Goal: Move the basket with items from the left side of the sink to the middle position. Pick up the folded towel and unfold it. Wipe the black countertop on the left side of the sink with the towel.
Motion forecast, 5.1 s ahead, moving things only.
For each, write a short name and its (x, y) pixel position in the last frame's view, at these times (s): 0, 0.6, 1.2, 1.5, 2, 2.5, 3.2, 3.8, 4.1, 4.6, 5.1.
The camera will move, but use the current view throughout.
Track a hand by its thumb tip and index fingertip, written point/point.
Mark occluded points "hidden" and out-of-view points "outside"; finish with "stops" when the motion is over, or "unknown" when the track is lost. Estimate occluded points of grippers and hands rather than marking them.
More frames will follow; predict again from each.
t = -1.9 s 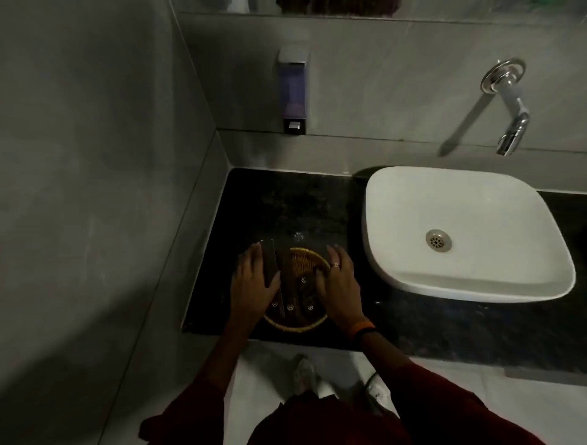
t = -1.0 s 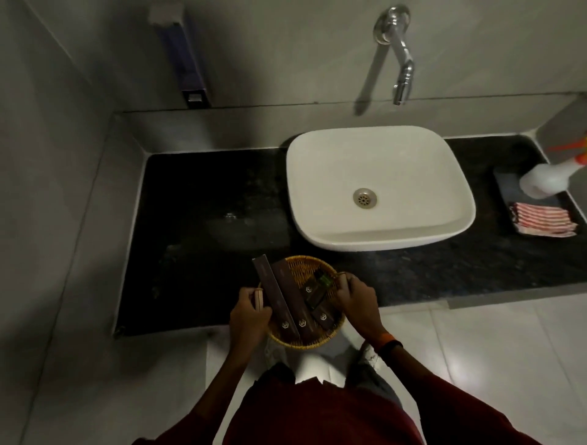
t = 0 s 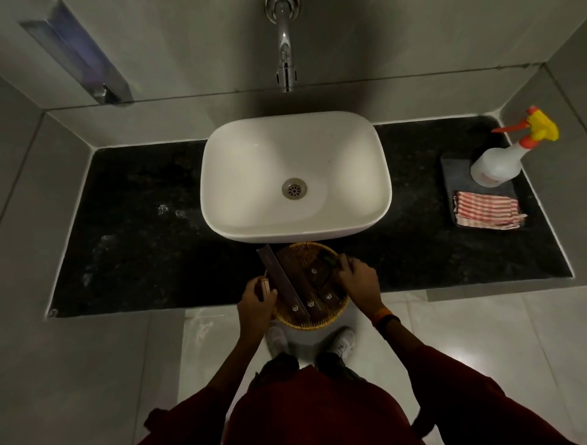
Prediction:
red and white checked towel: (488, 211) (488, 211) (488, 211) (484, 212) (487, 195) (306, 189) (177, 260) (191, 243) (184, 207) (143, 204) (179, 241)
left hand: (275, 291)/(264, 279) (344, 252)/(340, 227) (478, 200)/(472, 180) (467, 205)/(471, 190) (473, 185)/(477, 173) (287, 179)/(292, 173) (157, 261)/(155, 243) (151, 276)/(142, 255) stops
right hand: (340, 262)/(337, 270) (359, 252)/(382, 232) (500, 206)/(518, 187) (497, 211)/(510, 197) (512, 191)/(512, 180) (326, 180)/(325, 174) (191, 254)/(203, 242) (177, 244)/(207, 234) (173, 220)/(187, 196) (132, 221)/(133, 198) (160, 258)/(176, 230)

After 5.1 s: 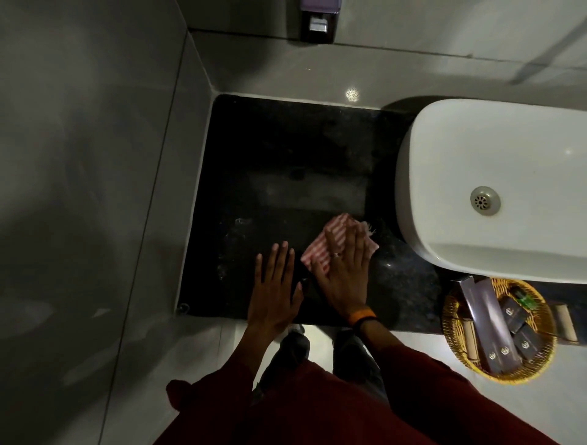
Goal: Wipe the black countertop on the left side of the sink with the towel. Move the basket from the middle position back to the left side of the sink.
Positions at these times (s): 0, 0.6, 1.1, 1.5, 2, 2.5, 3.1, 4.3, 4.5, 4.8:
red and white checked towel: (339, 244) (319, 230) (281, 185) (232, 236) (230, 302) (303, 299) (304, 287) (311, 182) stops
left hand: (299, 282)/(286, 251) (339, 245)/(342, 213) (300, 196)/(296, 167) (247, 225)/(222, 210) (245, 290)/(217, 286) (336, 305)/(299, 274) (292, 289)/(282, 266) (416, 266)/(411, 232) (491, 334)/(473, 298) (488, 343)/(472, 302)
right hand: (315, 260)/(334, 229) (350, 247)/(361, 226) (349, 249)/(362, 225) (349, 248)/(363, 225) (348, 249)/(361, 225) (353, 272)/(356, 256) (321, 300)/(326, 273) (421, 268)/(424, 242) (523, 325)/(526, 300) (567, 341)/(576, 313)

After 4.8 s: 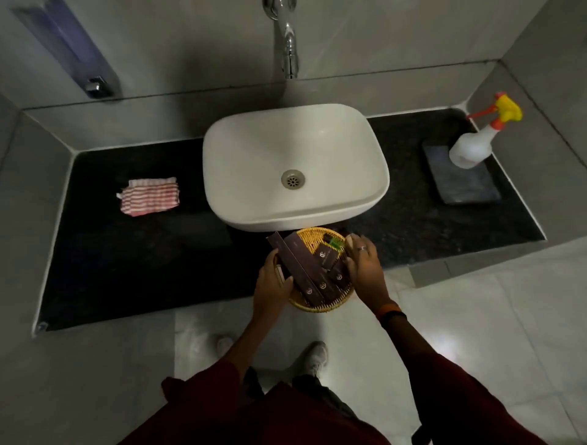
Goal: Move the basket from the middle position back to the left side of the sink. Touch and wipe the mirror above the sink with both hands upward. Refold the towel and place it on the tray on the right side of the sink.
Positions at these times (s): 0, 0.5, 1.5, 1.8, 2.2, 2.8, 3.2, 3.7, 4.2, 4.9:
round wicker basket of toiletries: (315, 269) (244, 291) (69, 237) stops
red and white checked towel: (150, 197) (150, 197) (150, 197) (150, 197) (150, 197) (150, 197) (150, 197) (145, 192) (142, 175) (384, 174)
left hand: (293, 279)/(278, 252) (211, 295)/(198, 264) (103, 251)/(87, 230) (64, 127)/(37, 88) outside outside (21, 41)/outside (118, 200)/(116, 184) (123, 183)/(126, 164) (373, 175)/(370, 157)
right hand: (350, 260)/(353, 237) (283, 274)/(281, 263) (166, 243)/(182, 219) (77, 123)/(92, 79) outside outside (44, 45)/outside (164, 191)/(172, 176) (146, 170)/(151, 164) (403, 177)/(408, 156)

